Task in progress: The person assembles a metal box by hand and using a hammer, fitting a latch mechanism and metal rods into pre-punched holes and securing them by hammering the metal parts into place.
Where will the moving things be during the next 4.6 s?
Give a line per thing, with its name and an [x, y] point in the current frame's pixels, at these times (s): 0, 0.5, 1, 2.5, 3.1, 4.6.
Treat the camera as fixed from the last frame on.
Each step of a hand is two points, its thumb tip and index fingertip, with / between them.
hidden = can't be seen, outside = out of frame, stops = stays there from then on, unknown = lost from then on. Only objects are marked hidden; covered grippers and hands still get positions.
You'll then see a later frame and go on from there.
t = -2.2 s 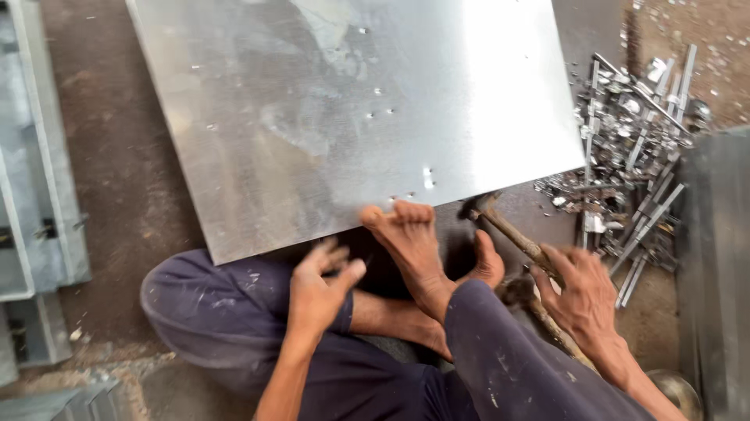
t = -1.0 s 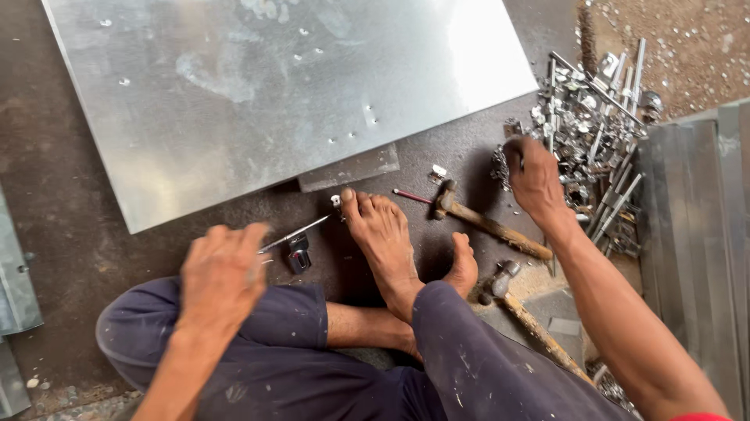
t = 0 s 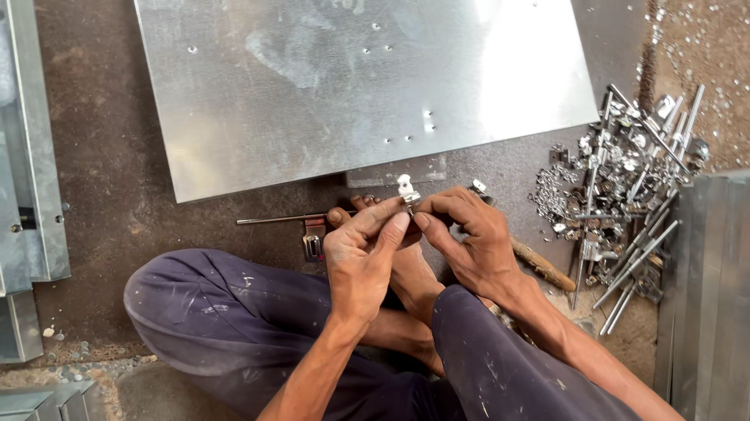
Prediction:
galvanized sheet metal panel with folded rim: [363, 70] [363, 70] [363, 70] [388, 15] outside outside
small shiny bolt guide bracket: [407, 192] [404, 211] [411, 212] [406, 127] hidden hidden
rectangular steel anvil block: [396, 173] [396, 173] [396, 173] [396, 173] [396, 173] [394, 70]
left hand: [404, 220]/[404, 200] [400, 230]/[400, 212] [397, 225]/[401, 209] [344, 188]/[345, 183] [518, 163]/[554, 192] outside
right hand: [420, 219]/[421, 208] [430, 218]/[426, 210] [421, 215]/[417, 205] [398, 170]/[400, 126] outside [367, 94]/[410, 68]

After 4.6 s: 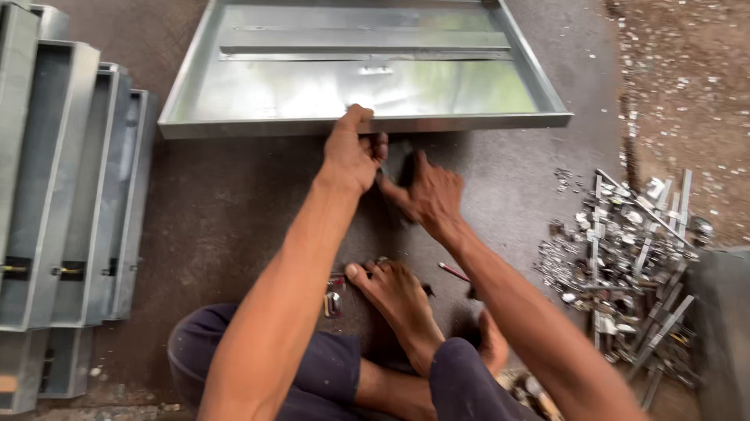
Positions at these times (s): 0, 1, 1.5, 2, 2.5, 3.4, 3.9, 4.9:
galvanized sheet metal panel with folded rim: [363, 64] [359, 124] [360, 141] [360, 150] [369, 161] [368, 146] [399, 125] [421, 134]
hammer with dark wooden handle: [502, 309] [502, 309] [524, 304] [510, 277] [470, 244] [467, 234] [531, 136] [494, 223]
left hand: [364, 112]/[372, 116] [383, 215]/[385, 217] [389, 223]/[374, 205] [395, 231]/[376, 209] [393, 231]/[371, 208] [388, 229]/[369, 211] [405, 193]/[398, 204] [399, 208]/[380, 185]
right hand: [377, 181]/[413, 162] [482, 200]/[482, 209] [532, 321]/[553, 299] [528, 338]/[530, 315] [486, 286]/[498, 305] [483, 276]/[483, 289] [495, 186]/[516, 191] [503, 276]/[496, 264]

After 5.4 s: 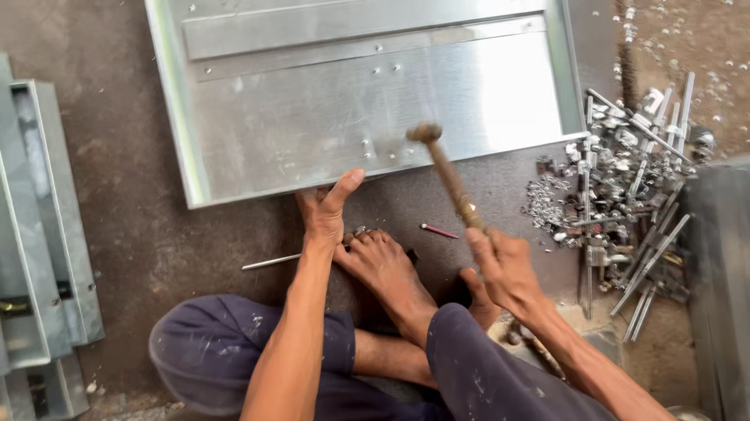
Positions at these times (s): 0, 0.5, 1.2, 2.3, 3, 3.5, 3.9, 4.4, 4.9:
galvanized sheet metal panel with folded rim: [369, 70] [355, 56] [359, 77] [359, 77] [359, 77] [359, 77] [359, 77] outside outside
hammer with dark wooden handle: [454, 187] [508, 242] [497, 191] stops
small shiny square latch staple: [463, 209] [463, 209] [456, 204] [449, 204] [445, 226] [445, 232] [445, 227] [386, 71] outside
left hand: [359, 178]/[331, 149] [355, 168]/[348, 176] [445, 212]/[445, 185] [448, 216]/[447, 214] [439, 230]/[436, 222] [433, 238]/[437, 230] [392, 192]/[391, 167] outside outside
right hand: [483, 238]/[484, 253] [520, 282]/[526, 290] [536, 180]/[540, 173] [459, 214]/[467, 202] [452, 224]/[452, 209] [455, 238]/[452, 221] [467, 229]/[459, 215] [408, 94]/[410, 63] outside

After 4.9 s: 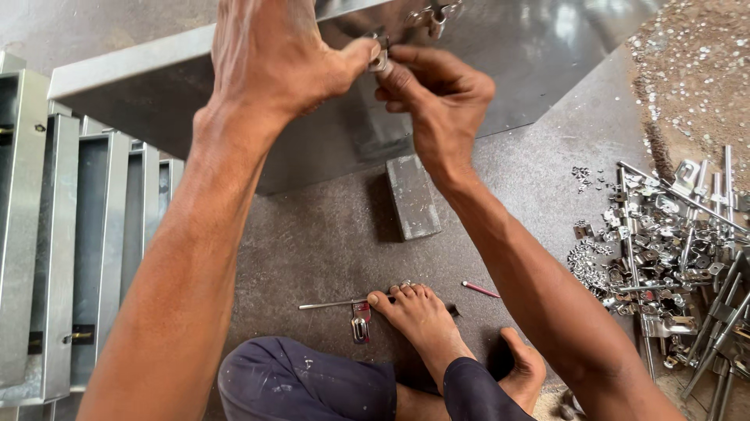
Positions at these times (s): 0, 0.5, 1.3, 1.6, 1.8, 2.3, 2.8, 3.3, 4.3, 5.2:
galvanized sheet metal panel with folded rim: [363, 82] [370, 107] [396, 158] [386, 108] [387, 145] [378, 146] [385, 154] [390, 157] [392, 151] [402, 143]
hammer with dark wooden handle: [507, 247] [507, 247] [507, 247] [515, 256] [520, 261] [530, 272] [541, 272] [465, 241] [527, 287] [510, 267]
small shiny square latch staple: [379, 55] [385, 115] hidden hidden hidden hidden hidden hidden hidden hidden
left hand: [361, 46]/outside [376, 104]/[352, 71] [378, 245]/[385, 239] [371, 179]/[371, 178] [389, 241]/[391, 238] [396, 242]/[384, 226] [399, 250]/[387, 231] [397, 249]/[386, 232] [401, 248]/[401, 243] [383, 227]/[381, 233]
right hand: [390, 62]/[392, 48] [396, 123]/[412, 109] [431, 231]/[431, 232] [433, 171]/[432, 172] [468, 219]/[484, 213] [543, 295]/[563, 276] [571, 305]/[587, 290] [476, 289]/[474, 295] [547, 325]/[560, 327] [407, 235]/[414, 207]

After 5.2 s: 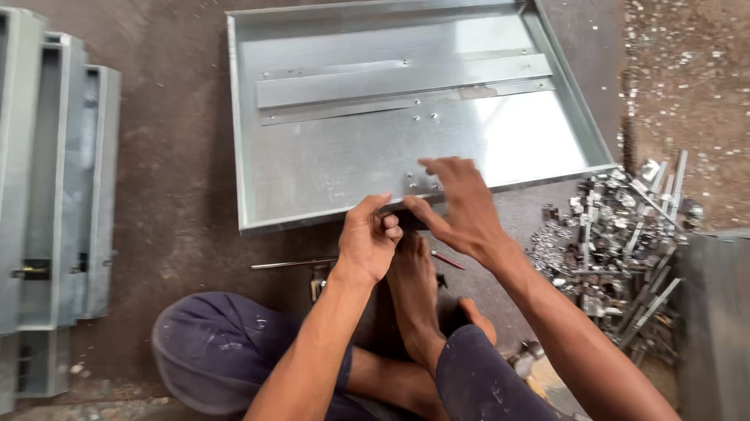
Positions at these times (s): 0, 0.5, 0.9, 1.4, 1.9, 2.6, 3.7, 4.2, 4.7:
galvanized sheet metal panel with folded rim: [410, 108] [400, 100] [400, 99] [410, 108] [400, 96] [415, 91] [394, 81] [425, 101] [394, 142]
hammer with dark wooden handle: [496, 249] [489, 237] [503, 253] [449, 220] [618, 308] [506, 248] [536, 265] stops
steel latch rod with hasp: [314, 263] [314, 263] [314, 263] [314, 263] [314, 263] [314, 263] [314, 263] [314, 263] [268, 251]
left hand: [382, 194]/[377, 200] [257, 167]/[248, 183] [305, 190]/[273, 188] [309, 189]/[275, 184] [300, 194]/[267, 199] [306, 221]/[331, 158] [262, 145]/[288, 148] [344, 247]/[350, 238] [287, 236]/[292, 219]
right hand: [408, 205]/[418, 176] [496, 259]/[514, 238] [513, 308]/[515, 295] [479, 260]/[479, 285] [516, 290]/[506, 274] [507, 251]/[512, 234] [449, 212]/[427, 183] [461, 206]/[460, 231] [548, 238]/[539, 244]

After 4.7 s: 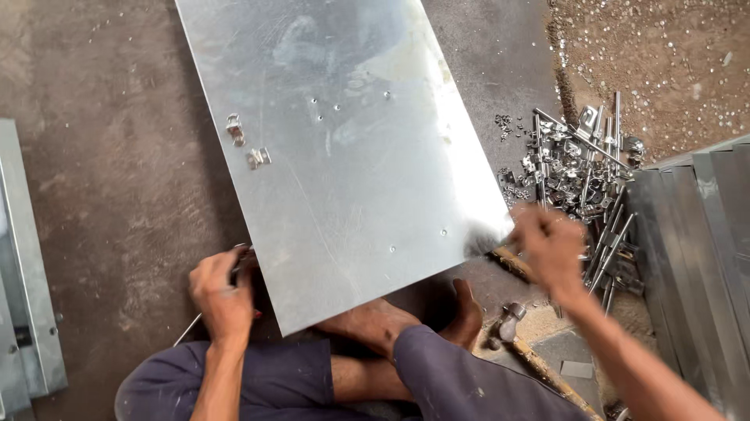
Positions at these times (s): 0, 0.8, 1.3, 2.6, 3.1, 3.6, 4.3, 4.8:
steel latch rod with hasp: [223, 292] [237, 240] [177, 268] [257, 153] [258, 161] [256, 162] [227, 163] [233, 164]
left hand: [242, 271]/[242, 252] [248, 218]/[254, 212] [245, 216]/[248, 213] [291, 153]/[288, 144] [298, 154]/[293, 144] [301, 155]/[294, 144] [273, 149]/[292, 153] [281, 147]/[296, 156]
right hand: [511, 221]/[504, 227] [527, 184]/[523, 177] [518, 195]/[518, 193] [469, 138]/[454, 139] [302, 127]/[301, 124] [299, 135]/[304, 139] [314, 145]/[256, 74] [301, 155]/[297, 149]

